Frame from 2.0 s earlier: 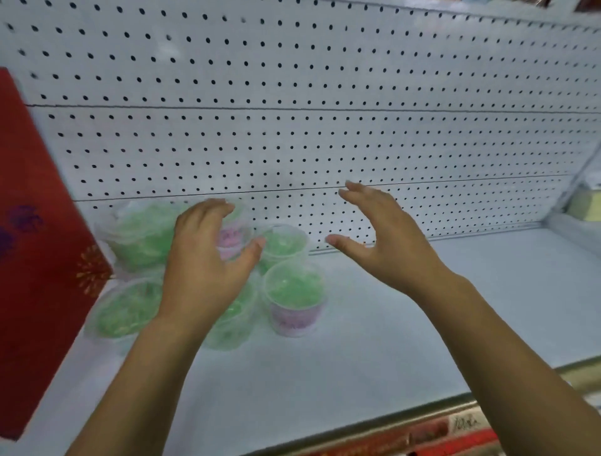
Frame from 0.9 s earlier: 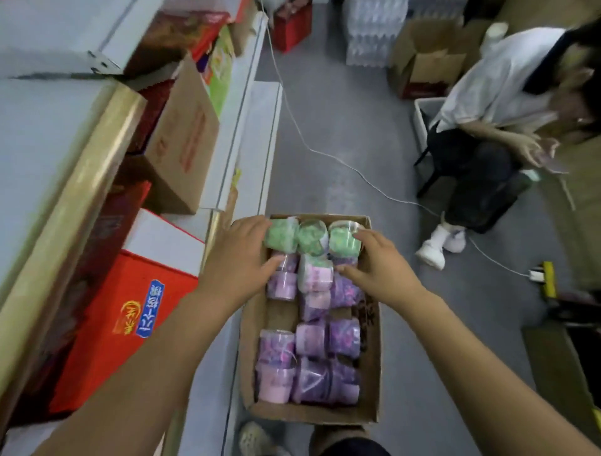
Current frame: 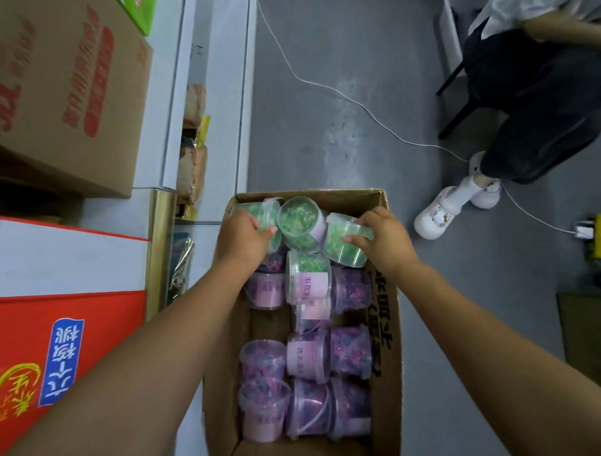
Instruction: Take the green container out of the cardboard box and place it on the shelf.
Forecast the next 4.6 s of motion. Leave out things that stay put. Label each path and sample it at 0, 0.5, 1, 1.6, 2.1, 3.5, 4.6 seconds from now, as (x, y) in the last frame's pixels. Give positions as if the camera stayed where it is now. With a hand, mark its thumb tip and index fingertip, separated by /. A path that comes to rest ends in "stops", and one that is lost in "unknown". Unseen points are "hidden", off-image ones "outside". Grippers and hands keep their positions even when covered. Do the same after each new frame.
clear tub of green pods: (260, 221) (229, 263) hidden hidden hidden hidden hidden
clear tub of green pods: (347, 240) (361, 278) hidden hidden hidden hidden hidden
left hand: (274, 226)/(257, 227) (220, 273)/(201, 280) unknown
right hand: (346, 236)/(356, 226) (371, 280)/(382, 271) unknown

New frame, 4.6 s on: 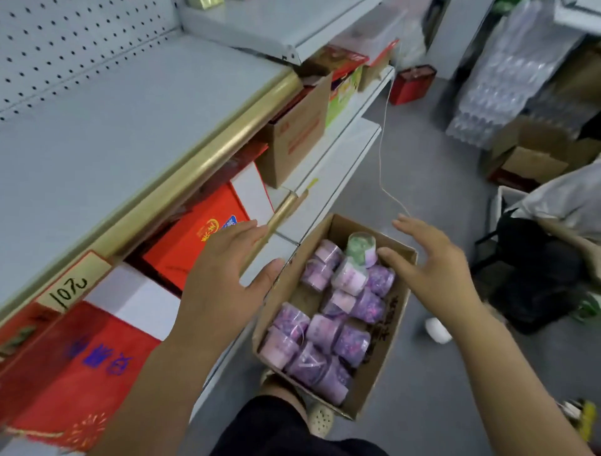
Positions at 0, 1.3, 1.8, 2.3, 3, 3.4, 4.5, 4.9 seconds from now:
clear tub of green pods: (350, 277) (357, 269) (357, 274) (334, 310) outside hidden outside outside
clear tub of green pods: (362, 249) (362, 244) (365, 248) (358, 293) (106, 393) outside outside outside
left hand: (278, 261)/(265, 230) (355, 267)/(342, 263) (351, 277)/(343, 271) (327, 323)/(326, 294) outside unknown
right hand: (382, 254)/(391, 224) (365, 251)/(373, 243) (366, 255)/(373, 243) (355, 289)/(357, 272) (96, 437)/(154, 334) outside outside outside

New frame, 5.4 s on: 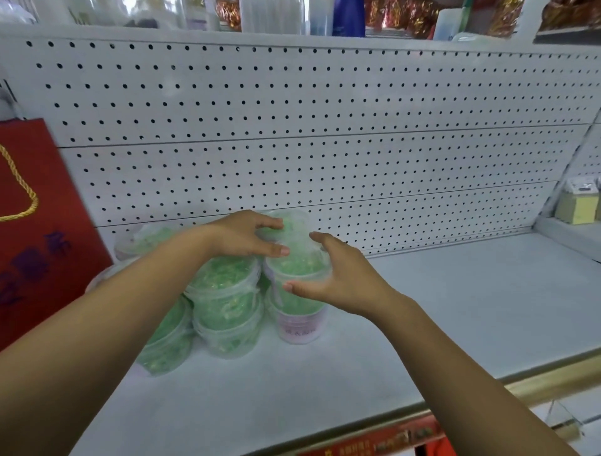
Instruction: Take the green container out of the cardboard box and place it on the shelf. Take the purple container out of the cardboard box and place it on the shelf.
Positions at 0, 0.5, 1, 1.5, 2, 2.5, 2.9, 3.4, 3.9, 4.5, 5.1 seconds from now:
clear tub of purple pods: outside outside outside outside outside outside outside outside outside outside (539, 341)
left hand: (291, 252)/(285, 224) (316, 290)/(309, 246) outside/(466, 448) outside outside outside outside outside outside outside (556, 327)/(544, 325)
right hand: (286, 286)/(311, 231) (343, 329)/(381, 271) outside outside outside outside outside outside outside outside outside

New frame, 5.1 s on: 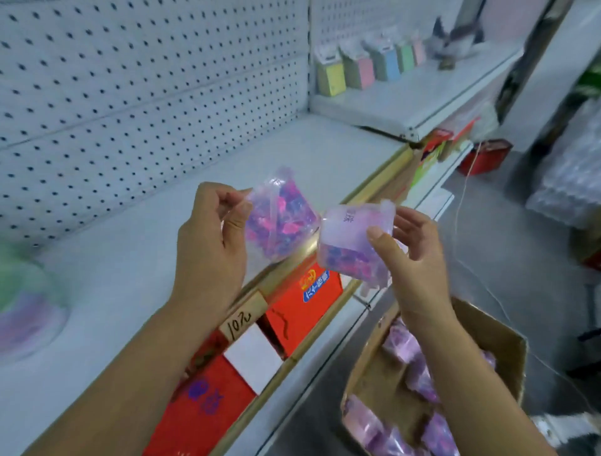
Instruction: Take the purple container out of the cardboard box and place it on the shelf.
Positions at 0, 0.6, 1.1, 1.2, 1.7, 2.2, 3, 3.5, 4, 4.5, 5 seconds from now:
clear tub of purple pods: (280, 216) (136, 242) (107, 246) (96, 237) (90, 203) (71, 218) hidden hidden hidden hidden hidden
clear tub of purple pods: (355, 241) (195, 251) (154, 263) (130, 262) (104, 260) stops
clear tub of purple pods: (392, 442) (392, 442) (392, 442) (392, 442) (392, 442) (392, 442) (392, 442) (392, 442) (395, 444) (392, 445) outside
clear tub of purple pods: (439, 434) (439, 434) (439, 434) (439, 434) (439, 434) (439, 434) (439, 434) (439, 434) (434, 428) (429, 430) outside
left hand: (248, 203)/(242, 205) (117, 243)/(122, 234) (140, 238)/(105, 217) (127, 245)/(98, 212) (89, 237)/(79, 192) (92, 231)/(62, 205) (394, 336)/(378, 296) (406, 410)/(400, 398) outside/(388, 443) (382, 439)/(382, 447) outside
right hand: (374, 233)/(393, 211) (156, 272)/(177, 210) (137, 300)/(161, 219) (113, 304)/(150, 215) (126, 288)/(158, 233) (143, 291)/(175, 241) (458, 361)/(464, 335) (462, 438)/(467, 433) outside/(439, 397) (439, 455)/(437, 399) outside/(439, 426)

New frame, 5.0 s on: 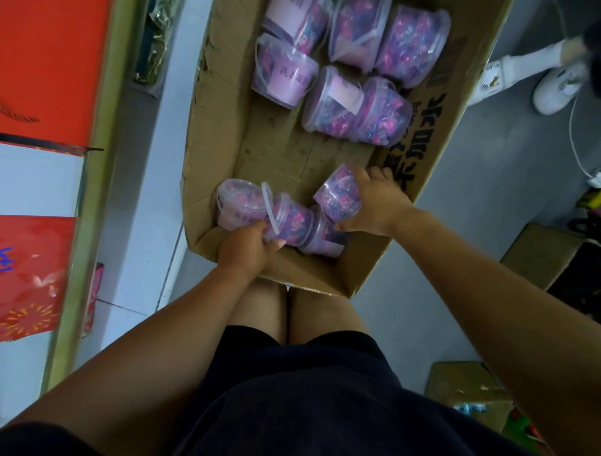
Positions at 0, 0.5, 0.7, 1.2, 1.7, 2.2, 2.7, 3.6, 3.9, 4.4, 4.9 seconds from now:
clear tub of purple pods: (289, 221) (291, 227) (292, 224) (232, 226) hidden hidden hidden hidden hidden hidden hidden
clear tub of purple pods: (340, 193) (335, 198) (336, 200) (329, 216) hidden hidden hidden hidden hidden hidden hidden
left hand: (286, 240)/(273, 231) (284, 226)/(269, 228) (283, 231)/(272, 241) (189, 262)/(186, 267) unknown
right hand: (336, 229)/(350, 163) (323, 229)/(355, 176) (317, 230)/(354, 183) (305, 253)/(385, 186) unknown

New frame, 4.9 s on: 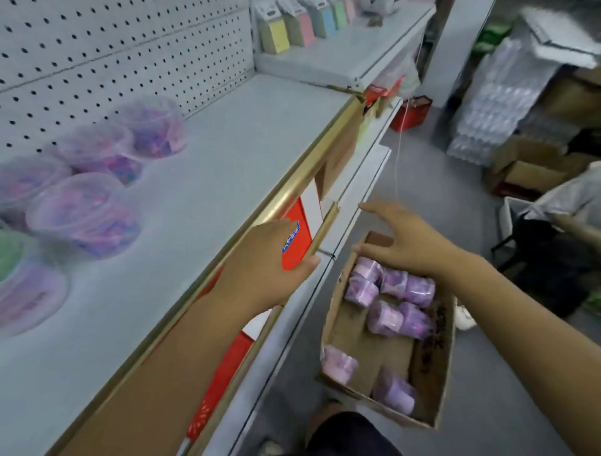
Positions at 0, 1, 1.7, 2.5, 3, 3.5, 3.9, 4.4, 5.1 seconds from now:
clear tub of purple pods: (338, 364) (338, 364) (344, 355) (370, 322) (339, 298) (233, 224) (201, 176) (165, 159) (159, 166)
clear tub of purple pods: (415, 322) (415, 322) (408, 316) (426, 309) (400, 275) (335, 205) (263, 150) (215, 138) (206, 135)
left hand: (320, 255)/(296, 231) (377, 357)/(359, 353) (361, 366)/(340, 350) (387, 331)/(362, 315) (364, 328)/(328, 289) (272, 256)/(222, 206) (228, 189)/(187, 161) (192, 175)/(143, 152) (180, 194)/(129, 152)
right hand: (355, 249)/(360, 205) (426, 324)/(420, 309) (413, 328)/(403, 308) (422, 313)/(423, 294) (400, 292)/(416, 261) (331, 228)/(352, 181) (256, 166)/(270, 129) (217, 163)/(222, 123) (213, 163)/(227, 106)

